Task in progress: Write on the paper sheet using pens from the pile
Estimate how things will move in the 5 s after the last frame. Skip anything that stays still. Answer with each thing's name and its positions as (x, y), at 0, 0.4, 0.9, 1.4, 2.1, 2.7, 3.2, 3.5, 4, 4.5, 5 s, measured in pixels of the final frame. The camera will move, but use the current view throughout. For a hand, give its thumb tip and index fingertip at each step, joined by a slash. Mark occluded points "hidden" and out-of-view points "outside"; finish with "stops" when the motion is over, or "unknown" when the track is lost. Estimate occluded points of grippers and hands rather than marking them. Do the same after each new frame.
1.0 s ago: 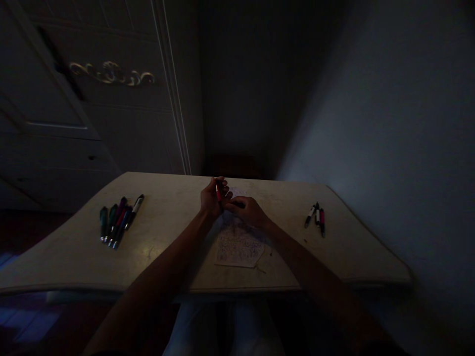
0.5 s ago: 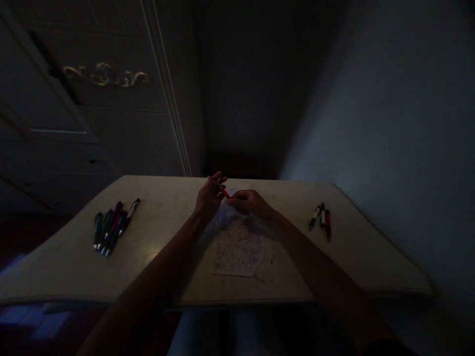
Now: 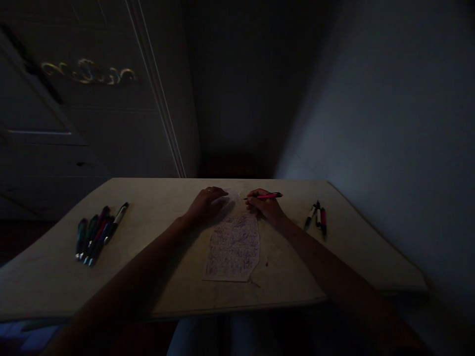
left hand: (225, 202)/(228, 196) (231, 212)/(231, 207) (231, 213)/(235, 210) stops
right hand: (246, 198)/(249, 198) (245, 201)/(246, 201) (246, 202)/(246, 206) (245, 204)/(246, 207) (244, 206)/(245, 207) (245, 205)/(247, 207) stops

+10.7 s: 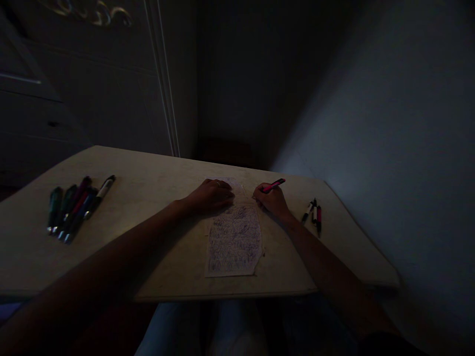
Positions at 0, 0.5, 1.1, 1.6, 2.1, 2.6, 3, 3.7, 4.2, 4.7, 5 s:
pink and black pen: (269, 188) (272, 186) (269, 187) (278, 184) (279, 185) (271, 188) (276, 187) (333, 225) (336, 229) (339, 234) (339, 234)
left hand: (232, 202)/(235, 197) (232, 202)/(234, 197) (231, 193)/(234, 192) (227, 188)/(230, 185) (227, 188)/(229, 185) (226, 187)/(227, 185) (225, 185)/(226, 184) (224, 186)/(225, 187) (220, 185)/(222, 187) (122, 195)/(123, 194) (93, 217)/(79, 217)
right hand: (255, 192)/(256, 196) (258, 191)/(258, 195) (260, 178)/(253, 178) (272, 169)/(266, 173) (294, 168)/(264, 167) (267, 184)/(262, 174) (263, 190)/(270, 181) (327, 211)/(330, 224) (302, 204)/(307, 226) (247, 206)/(257, 225) (248, 211)/(258, 228)

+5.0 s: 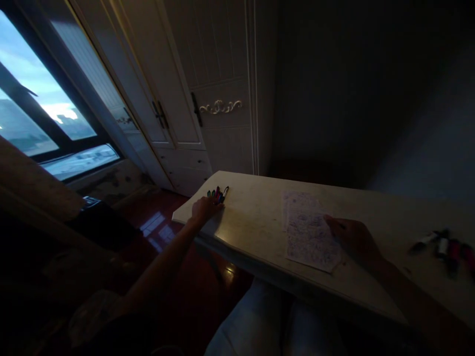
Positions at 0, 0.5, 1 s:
white and dark pen: (224, 194) (227, 195) (273, 183)
left hand: (223, 204)/(217, 204) (220, 202)/(217, 205) (264, 187)/(262, 191)

